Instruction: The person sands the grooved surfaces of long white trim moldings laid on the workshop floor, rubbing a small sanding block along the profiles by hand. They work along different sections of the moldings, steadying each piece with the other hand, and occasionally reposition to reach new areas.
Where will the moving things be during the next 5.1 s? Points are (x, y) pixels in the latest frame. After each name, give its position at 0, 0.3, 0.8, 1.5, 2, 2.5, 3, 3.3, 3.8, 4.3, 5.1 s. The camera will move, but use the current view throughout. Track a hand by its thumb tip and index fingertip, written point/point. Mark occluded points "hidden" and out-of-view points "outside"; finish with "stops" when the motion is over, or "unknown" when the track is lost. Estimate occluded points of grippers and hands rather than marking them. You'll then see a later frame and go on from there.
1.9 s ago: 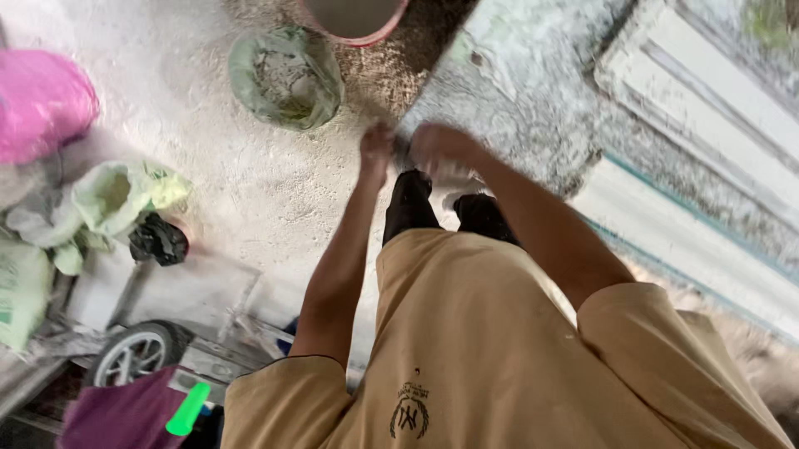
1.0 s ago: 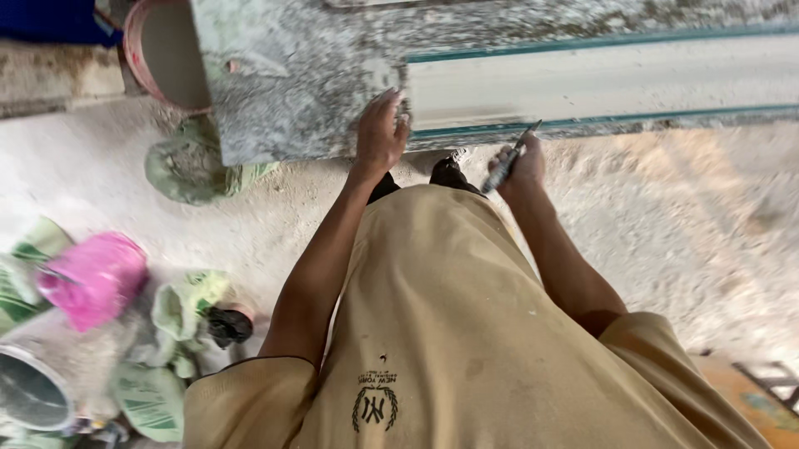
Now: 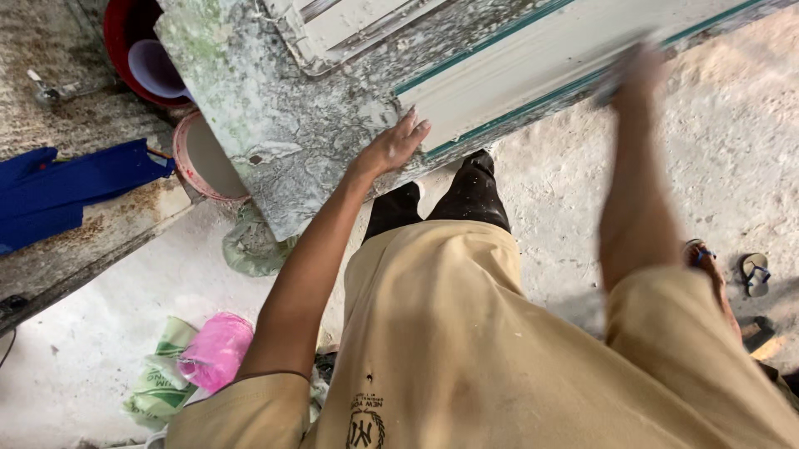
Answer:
plaster-stained hand scraper: (618, 75) (529, 111) (671, 53) (662, 62) outside outside outside outside outside outside outside
left hand: (440, 117)/(417, 97) (444, 121)/(414, 96) (492, 107)/(466, 66) (618, 38)/(561, 3) outside outside outside outside outside outside outside
right hand: (666, 6)/(659, 19) (573, 55)/(582, 56) outside outside outside outside outside outside outside outside outside

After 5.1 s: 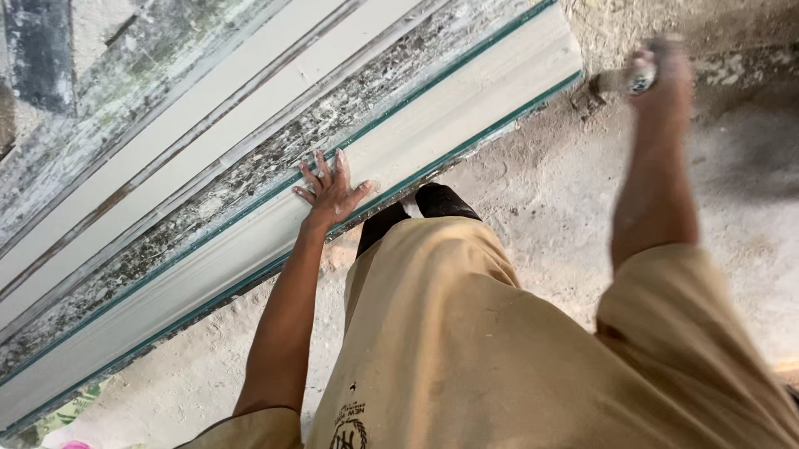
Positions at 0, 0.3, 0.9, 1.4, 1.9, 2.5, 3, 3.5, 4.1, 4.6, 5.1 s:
plaster-stained hand scraper: (643, 75) (578, 104) (480, 90) (321, 194) (175, 260) (62, 361) (31, 377) (22, 388) (7, 405) (9, 429) (2, 435)
left hand: (379, 181)/(341, 145) (378, 177)/(343, 141) (339, 200)/(311, 181) (267, 256)/(255, 253) (176, 340)/(153, 342) (95, 396)/(82, 406) (56, 432)/(54, 434) outside (2, 408)/outside outside (2, 403)/(2, 398)
right hand: (653, 32)/(639, 38) (571, 115)/(585, 102) (474, 72)/(474, 56) (324, 206)/(314, 185) (173, 272)/(169, 250) (54, 365)/(69, 357) (28, 382)/(41, 375) (18, 391)/(33, 389) outside/(6, 393) (0, 429)/(11, 425) outside/(2, 429)

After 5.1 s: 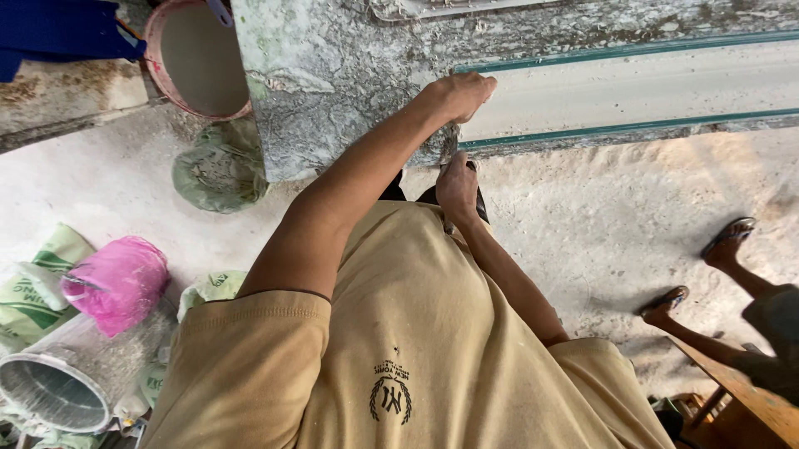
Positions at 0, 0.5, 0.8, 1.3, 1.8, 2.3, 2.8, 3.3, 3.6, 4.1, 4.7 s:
plaster-stained hand scraper: (449, 152) (446, 142) (457, 170) (450, 176) (471, 162) (459, 148) (498, 158) (462, 157) (463, 177) (487, 167) (481, 148)
left hand: (470, 103)/(483, 95) (483, 89)/(497, 82) (496, 88)/(500, 82) (488, 90)/(494, 77) (461, 106)/(458, 83) (455, 114)/(450, 114) (468, 122)/(465, 121) (476, 100)/(473, 97) (483, 107)/(477, 103) (473, 127)/(460, 131) (476, 146)/(476, 135)
right hand: (443, 149)/(455, 142) (437, 139)/(452, 131) (429, 127)/(435, 114) (436, 112)/(441, 108) (465, 140)/(468, 145) (446, 111)/(463, 118) (491, 137)/(490, 143) (455, 124)/(463, 128) (427, 115)/(434, 117) (481, 137)/(480, 148) (470, 113)/(482, 118)

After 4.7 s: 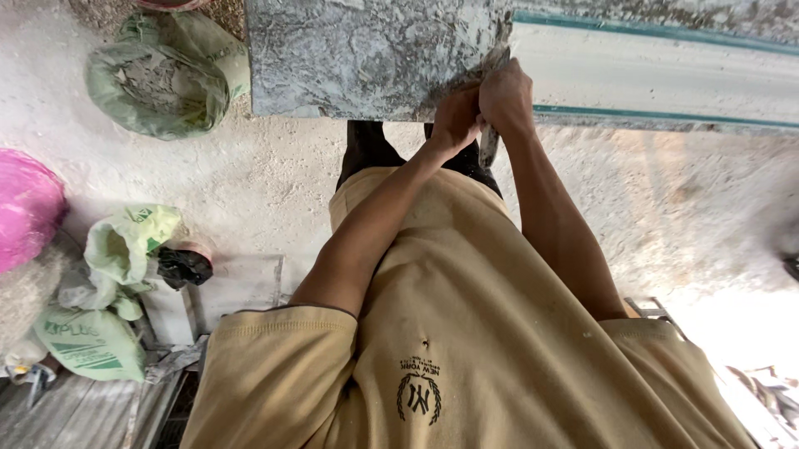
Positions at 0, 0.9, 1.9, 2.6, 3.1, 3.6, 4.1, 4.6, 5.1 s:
plaster-stained hand scraper: (493, 112) (504, 105) (446, 145) (458, 66) (457, 49) (441, 100) (471, 100) (461, 67) outside
right hand: (491, 70)/(499, 78) (499, 41)/(509, 48) (437, 144)/(452, 117) (448, 54)/(463, 33) (439, 65)/(451, 33) (426, 90)/(441, 51) (467, 120)/(453, 87) (457, 85)/(436, 54) (171, 6)/outside

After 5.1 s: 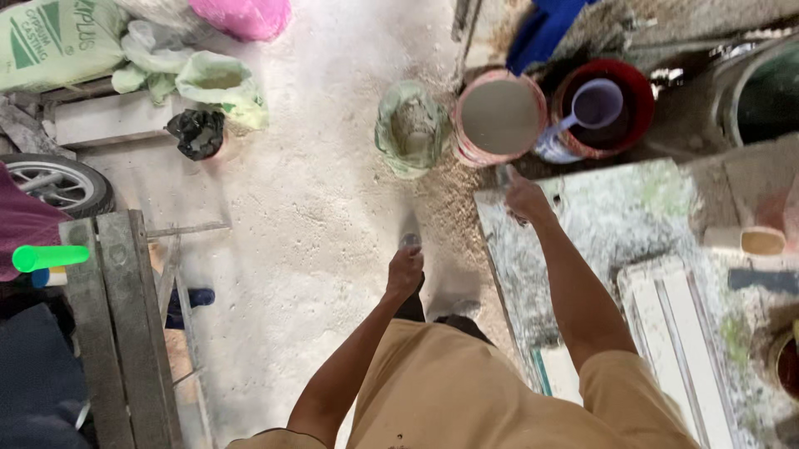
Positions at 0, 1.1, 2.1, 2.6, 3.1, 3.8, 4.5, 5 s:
plaster-stained hand scraper: (507, 180) (576, 304) (622, 393) (628, 409) (606, 262) (585, 288) (531, 302) (550, 304)
left hand: (424, 248)/(422, 240) (457, 274)/(449, 268) (431, 303)/(428, 294) (426, 288)/(423, 280) (427, 274)/(423, 265) (407, 251)/(403, 245) (378, 271)/(371, 266) (384, 271)/(378, 266)
right hand: (502, 182)/(502, 171) (580, 331)/(583, 315) (623, 399)/(620, 386) (627, 419)/(630, 403) (606, 275)/(613, 265) (577, 298)/(578, 297) (523, 317)/(534, 297) (539, 307)/(559, 294)

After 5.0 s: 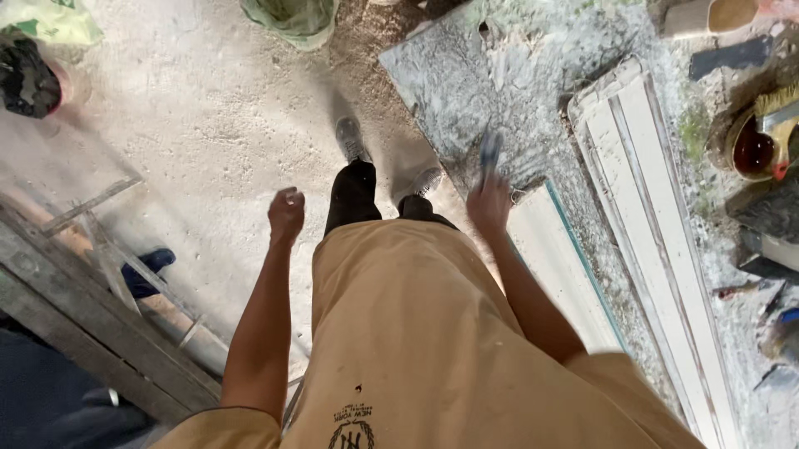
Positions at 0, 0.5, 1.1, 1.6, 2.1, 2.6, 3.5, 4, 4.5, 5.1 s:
plaster-stained hand scraper: (489, 157) (489, 104) (448, 34) (441, 38) (406, 26) (445, 16) (577, 224) (537, 191) (558, 287) (562, 267)
left hand: (302, 183)/(295, 178) (295, 195)/(288, 192) (294, 183)/(286, 178) (289, 194)/(283, 189) (287, 192)/(280, 189) (287, 196)/(282, 193) (332, 192)/(326, 199) (338, 202)/(325, 213) (371, 184)/(355, 189) (345, 203)/(336, 201)
right hand: (479, 165)/(497, 143) (478, 119)/(494, 97) (436, 72)/(452, 44) (434, 68)/(446, 52) (420, 17)/(422, 13) (447, 31)/(441, 36) (574, 233)/(572, 236) (528, 202)/(542, 178) (558, 299)/(560, 288) (565, 277)/(561, 263)

